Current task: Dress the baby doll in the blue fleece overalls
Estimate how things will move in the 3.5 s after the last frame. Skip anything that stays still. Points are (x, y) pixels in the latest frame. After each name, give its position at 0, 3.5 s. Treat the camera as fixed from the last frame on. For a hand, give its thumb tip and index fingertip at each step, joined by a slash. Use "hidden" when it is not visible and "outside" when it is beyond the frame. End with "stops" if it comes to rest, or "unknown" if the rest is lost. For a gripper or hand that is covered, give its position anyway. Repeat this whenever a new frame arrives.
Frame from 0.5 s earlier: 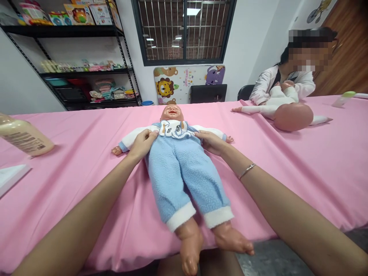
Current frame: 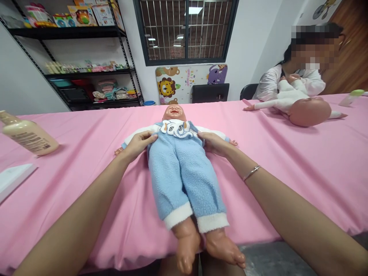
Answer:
right hand: (194, 135)/(194, 140) (201, 136)/(204, 130)

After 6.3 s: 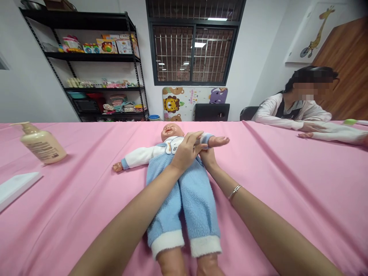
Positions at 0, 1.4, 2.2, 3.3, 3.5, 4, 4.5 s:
left hand: (205, 143)/(203, 133) (161, 146)/(160, 151) (159, 165)/(160, 163) (156, 152)/(161, 154) (161, 143)/(163, 143) (163, 145)/(163, 144) (180, 141)/(178, 137)
right hand: (194, 147)/(194, 144) (192, 146)/(191, 153) (196, 153)/(197, 158) unknown

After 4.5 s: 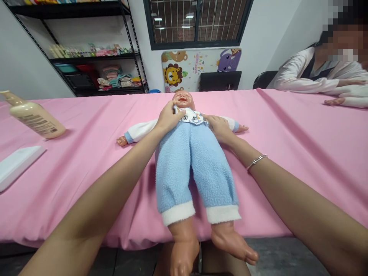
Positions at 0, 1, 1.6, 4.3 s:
baby doll in blue fleece overalls: (189, 146) (187, 146) (187, 136) (182, 142)
left hand: (183, 109)/(181, 105) (170, 121)/(166, 131) (161, 121)/(158, 126) unknown
right hand: (205, 126)/(200, 115) (208, 127)/(213, 134) (212, 126)/(216, 126) (163, 100)/(153, 81)

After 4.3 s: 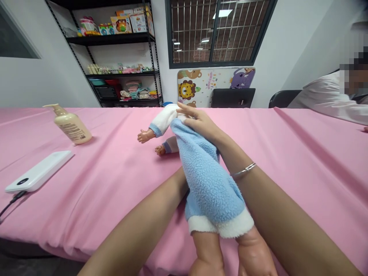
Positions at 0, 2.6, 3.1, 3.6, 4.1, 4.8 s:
baby doll in blue fleece overalls: (200, 159) (187, 151) (207, 151) (222, 153) (203, 154) (198, 154)
right hand: (185, 119)/(177, 101) (201, 122)/(206, 129) (200, 110)/(209, 87) (216, 120)/(226, 99) (211, 126)/(221, 120) (243, 132)/(265, 133)

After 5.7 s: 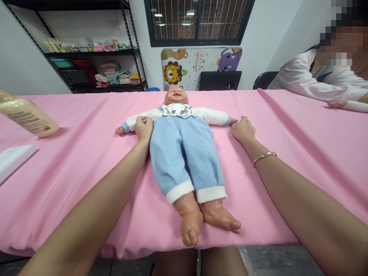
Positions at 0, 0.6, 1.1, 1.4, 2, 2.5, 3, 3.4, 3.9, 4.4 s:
left hand: (149, 121)/(149, 121) (150, 120)/(152, 119) (151, 118)/(152, 119) (141, 111)/(142, 110) (157, 117)/(155, 129) (166, 109)/(158, 126) (167, 106)/(161, 116) (167, 118)/(159, 128) (163, 115)/(162, 120) (168, 119)/(168, 124)
right hand: (236, 124)/(242, 119) (235, 125)/(246, 118) (235, 125)/(244, 118) (234, 126)/(243, 118) (205, 114)/(211, 128) (199, 116)/(197, 119) (209, 111)/(211, 113) (204, 122)/(206, 125) stops

